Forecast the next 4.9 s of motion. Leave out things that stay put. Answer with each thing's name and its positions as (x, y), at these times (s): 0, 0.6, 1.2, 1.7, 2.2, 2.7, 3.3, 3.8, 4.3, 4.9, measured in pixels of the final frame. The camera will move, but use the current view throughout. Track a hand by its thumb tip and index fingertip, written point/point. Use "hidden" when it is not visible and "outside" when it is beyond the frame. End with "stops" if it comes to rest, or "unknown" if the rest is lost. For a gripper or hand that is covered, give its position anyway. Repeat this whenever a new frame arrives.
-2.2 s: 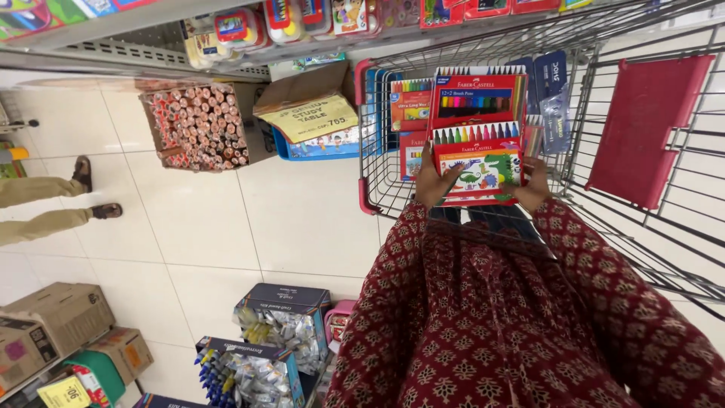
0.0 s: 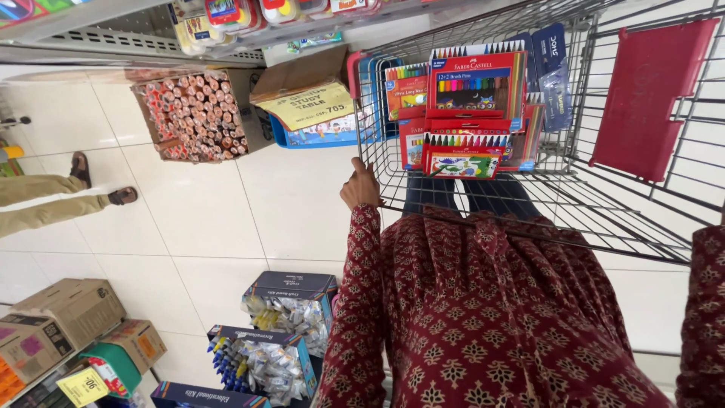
red dinosaur marker packs: (464, 158) (464, 158) (479, 164) (484, 164) (478, 162) (480, 161) (484, 166) (487, 190) (488, 184) (487, 191)
stack of owl brush pen packs: (476, 88) (476, 88) (470, 93) (474, 98) (519, 92) (543, 86) (541, 80) stops
small red Faber-Castell box: (412, 145) (412, 145) (412, 145) (412, 145) (412, 145) (412, 145) (412, 145) (412, 145) (411, 160) (443, 160)
owl brush pen pack: hidden hidden hidden hidden hidden hidden hidden (486, 152) (482, 153) (481, 136)
left hand: (369, 163)/(358, 167) (368, 160)/(351, 146) (454, 137)/(432, 134) (434, 133)/(414, 136) (491, 137)/(489, 129) (458, 121)/(456, 129) (466, 125)/(454, 116) (457, 140)/(450, 112) (455, 142)/(452, 143) (446, 152)/(452, 141)

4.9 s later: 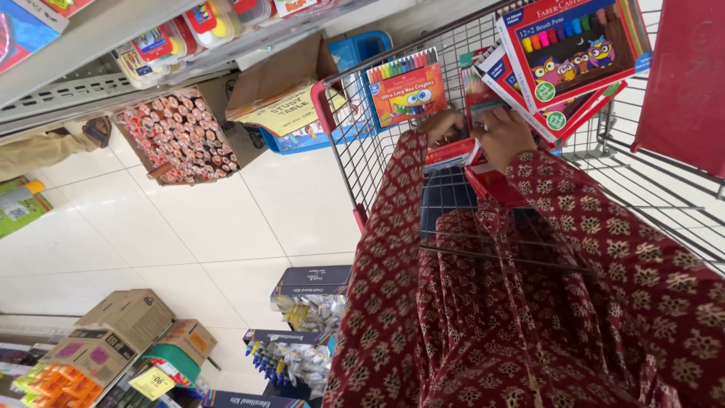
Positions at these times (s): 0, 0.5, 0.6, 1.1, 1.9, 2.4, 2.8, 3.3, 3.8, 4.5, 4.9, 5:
grey cloth: hidden (461, 133) (464, 128) (455, 121) (443, 190) (425, 191) (38, 244) hidden hidden hidden hidden hidden
owl brush pen pack: (485, 118) (493, 115) (494, 110) (490, 110) (470, 121) (470, 121) (470, 121) hidden hidden hidden hidden hidden
left hand: (446, 138)/(452, 124) (450, 118)/(447, 117) (452, 116)/(448, 117) (448, 115)/(443, 123) (392, 170)/(386, 158) (409, 198)/(403, 174) (82, 240)/outside unknown
right hand: (483, 140)/(477, 132) (484, 154)/(480, 141) (478, 172)/(479, 141) (476, 173)/(473, 132) (451, 172)/(449, 158) (475, 187)/(468, 167) unknown

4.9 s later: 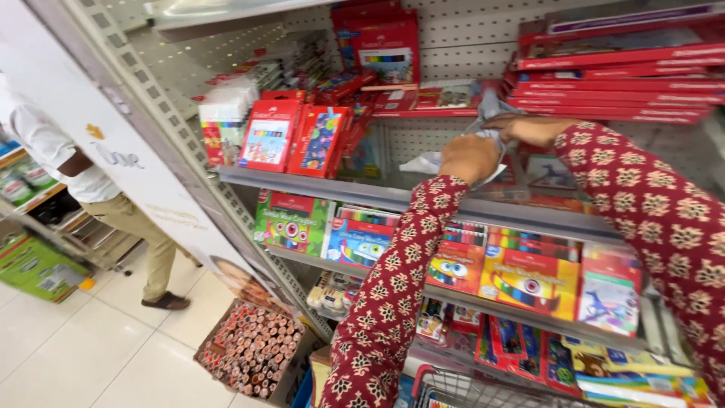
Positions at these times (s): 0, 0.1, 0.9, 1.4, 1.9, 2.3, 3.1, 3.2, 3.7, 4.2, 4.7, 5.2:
grey cloth: (476, 142) (514, 144) (642, 184) (452, 171) (492, 175) (651, 187) (454, 178) (430, 174) (352, 167) (444, 182) (651, 196) outside
left hand: (491, 148)/(485, 150) (539, 153)/(532, 152) (634, 202)/(631, 162) (434, 181)/(425, 154) (479, 184)/(465, 158) (621, 201)/(614, 160) (425, 188)/(419, 163) (402, 186)/(397, 159) (347, 177)/(342, 152) (442, 201)/(427, 174) (642, 233)/(633, 192) (701, 242)/(691, 200)
right hand: (497, 138)/(481, 129) (540, 135)/(521, 131) (664, 183)/(696, 167) (478, 190)/(486, 171) (526, 192)/(534, 181) (698, 210)/(698, 199) (491, 198)/(496, 187) (460, 193)/(465, 180) (367, 191)/(366, 177) (469, 200)/(463, 180) (686, 227)/(691, 201) outside

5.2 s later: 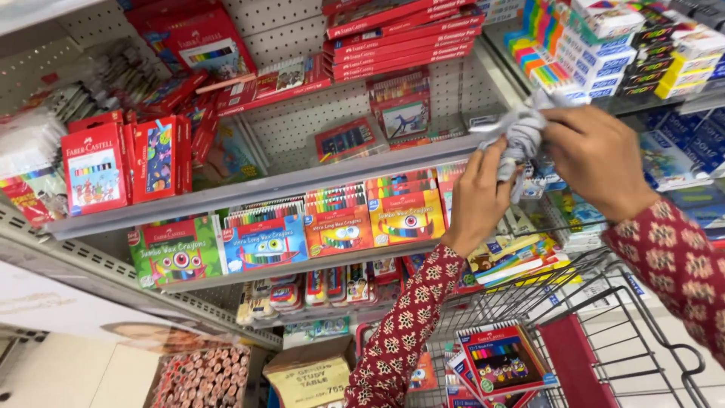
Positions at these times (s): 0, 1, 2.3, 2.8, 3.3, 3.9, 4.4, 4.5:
red dinosaur marker packs: hidden outside outside (483, 406) (487, 380) (506, 401) (463, 379) (462, 376)
grey cloth: (521, 134) (420, 405) outside outside outside (447, 368) (458, 405) (461, 405)
left hand: (514, 170)/(498, 138) (425, 405)/(418, 395) outside outside (429, 391)/(414, 388) outside/(504, 397) outside/(502, 407) outside
right hand: (547, 150)/(549, 135) outside/(495, 396) outside outside/(514, 403) (521, 385)/(504, 378) outside/(498, 401) outside outside

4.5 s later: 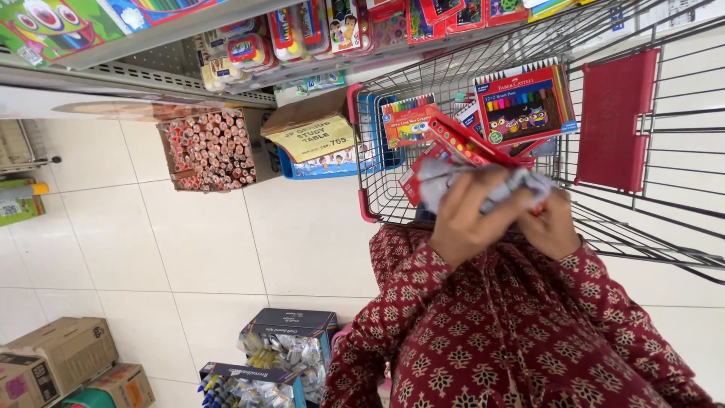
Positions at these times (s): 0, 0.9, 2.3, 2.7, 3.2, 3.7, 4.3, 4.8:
red dinosaur marker packs: (476, 147) (481, 162) (507, 179) (519, 171) (536, 139) (528, 137) (542, 122) (541, 165)
grey cloth: (470, 184) (448, 166) (436, 162) (428, 135) (404, 182) (454, 173) (494, 163) (453, 144)
left hand: (515, 199)/(533, 189) (506, 188)/(511, 179) (491, 176)/(497, 165) (443, 142)/(429, 128) (490, 200)/(496, 178) (483, 171)/(466, 151) (570, 231)/(594, 184) (518, 178)/(524, 122)
right hand: (510, 201)/(511, 184) (517, 206)/(515, 183) (525, 207)/(526, 189) (560, 183)/(565, 188) (641, 130)/(584, 100) (568, 120)/(586, 105) (637, 172)/(580, 164) (604, 173)/(552, 135)

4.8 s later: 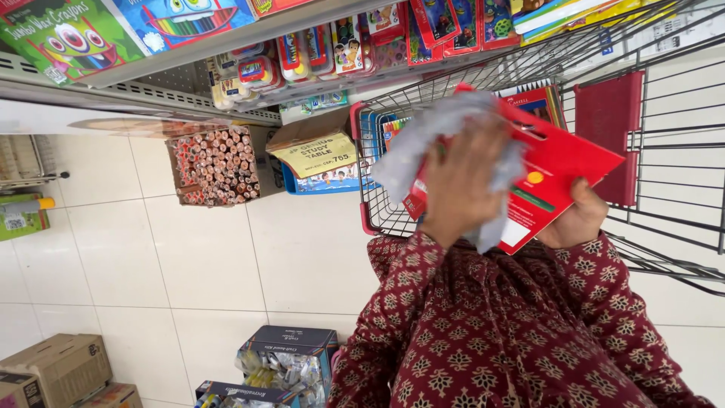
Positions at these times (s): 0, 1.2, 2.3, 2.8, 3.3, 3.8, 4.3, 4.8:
red dinosaur marker packs: (530, 172) (518, 167) (448, 141) outside outside outside outside outside
grey cloth: (447, 153) (414, 155) hidden hidden hidden hidden hidden (410, 122)
left hand: (510, 185)/(513, 132) (418, 165)/(396, 140) (410, 169)/(393, 142) (217, 71)/(179, 23) outside outside outside outside
right hand: (588, 179)/(541, 146) (560, 207)/(543, 163) (479, 203)/(502, 131) (383, 113)/outside outside outside outside outside

